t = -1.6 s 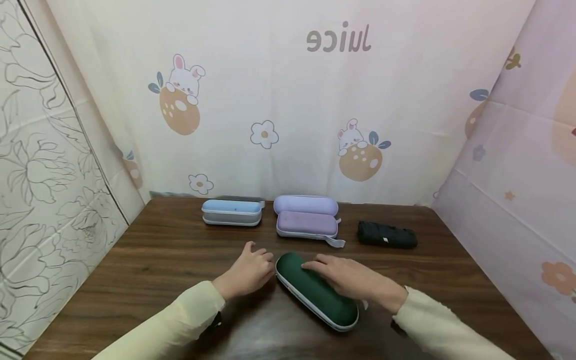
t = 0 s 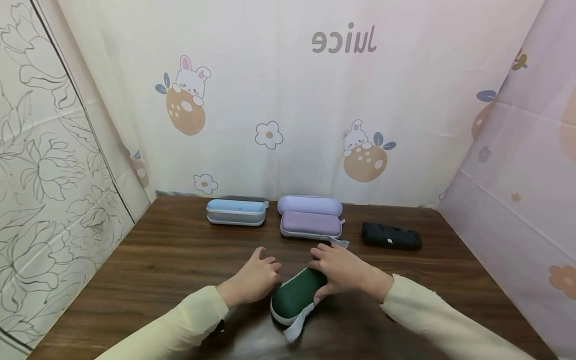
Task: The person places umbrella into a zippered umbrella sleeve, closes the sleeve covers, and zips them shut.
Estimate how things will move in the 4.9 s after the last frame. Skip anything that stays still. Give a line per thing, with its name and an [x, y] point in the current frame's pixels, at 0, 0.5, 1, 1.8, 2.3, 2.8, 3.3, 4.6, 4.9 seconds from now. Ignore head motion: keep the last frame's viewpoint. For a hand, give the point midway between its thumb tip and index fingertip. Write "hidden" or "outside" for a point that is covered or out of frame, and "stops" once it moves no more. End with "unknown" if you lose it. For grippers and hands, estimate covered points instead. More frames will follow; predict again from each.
dark green zippered umbrella case: [304, 289] [309, 280] [311, 276] [314, 278] [315, 275] [317, 278] [312, 257] [311, 247] [311, 247]
left hand: [284, 285] [273, 279] [274, 280] [284, 297] [288, 295] [289, 276] [287, 253] [263, 214] [251, 203]
right hand: [320, 288] [324, 279] [330, 276] [331, 278] [332, 275] [356, 279] [348, 259] [363, 240] [387, 227]

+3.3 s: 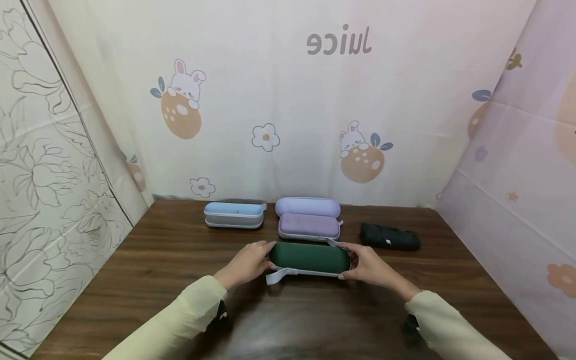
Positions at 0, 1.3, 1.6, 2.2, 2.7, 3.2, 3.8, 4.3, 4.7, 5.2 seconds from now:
light blue zippered umbrella case: [234, 215] [234, 215] [234, 215] [234, 214] [234, 216] [230, 220] [224, 226] [231, 236] [259, 255] [295, 282]
left hand: [285, 256] [261, 217] [248, 206] [240, 211] [238, 214] [233, 215] [230, 220] [236, 227] [267, 244] [302, 269]
right hand: [346, 262] [361, 242] [385, 228] [402, 238] stops

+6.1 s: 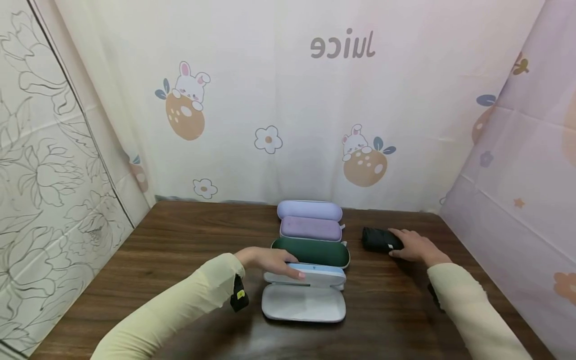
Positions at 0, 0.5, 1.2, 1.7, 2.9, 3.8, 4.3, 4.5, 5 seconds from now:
light blue zippered umbrella case: [304, 291] [304, 291] [305, 292] [306, 294] [308, 296] [308, 299] [308, 305] [308, 306] [309, 310]
black folded umbrella: [392, 242] [392, 244] [397, 261] [398, 294] [315, 303] [307, 312] [308, 316] [308, 316] hidden
left hand: [310, 273] [310, 273] [311, 274] [312, 275] [317, 278] [318, 278] [319, 291] [318, 300] [310, 315]
right hand: [400, 244] [399, 244] [403, 263] [404, 295] [321, 304] [325, 306] [337, 288] [333, 296] [324, 312]

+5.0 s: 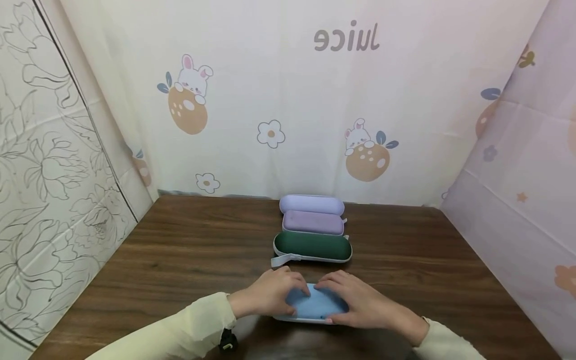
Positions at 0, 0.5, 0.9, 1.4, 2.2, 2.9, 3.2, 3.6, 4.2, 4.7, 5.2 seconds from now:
light blue zippered umbrella case: [312, 303] [310, 303] [310, 303] [310, 302] [309, 301] [309, 302] [311, 303] [311, 307] [310, 310] [306, 309] [299, 308]
left hand: [313, 308] [296, 280] [293, 284] [286, 284] [274, 286] [271, 289] [274, 285] [277, 281] [280, 281] [284, 285] [289, 291]
right hand: [327, 305] [320, 306] [320, 307] [317, 308] [316, 307] [314, 302] [316, 295] [311, 306] [304, 301] [312, 298] [312, 305]

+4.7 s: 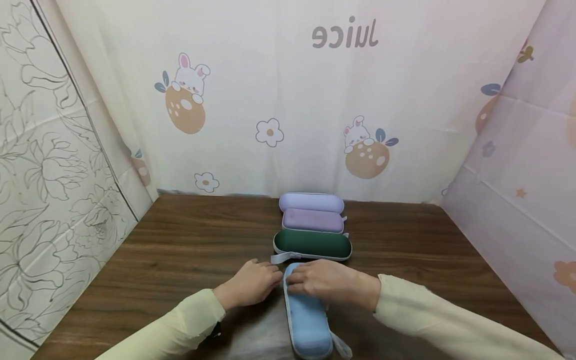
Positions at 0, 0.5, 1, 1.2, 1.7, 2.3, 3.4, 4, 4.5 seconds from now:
light blue zippered umbrella case: [307, 308] [300, 307] [304, 296] [305, 297] [306, 297] [312, 291] [315, 290] [315, 291] [314, 278]
left hand: [285, 284] [290, 290] [274, 286] [275, 286] [275, 283] [271, 286] [282, 310] [286, 294] [285, 288]
right hand: [313, 297] [313, 304] [318, 296] [313, 296] [308, 299] [315, 292] [317, 290] [352, 297] [348, 281]

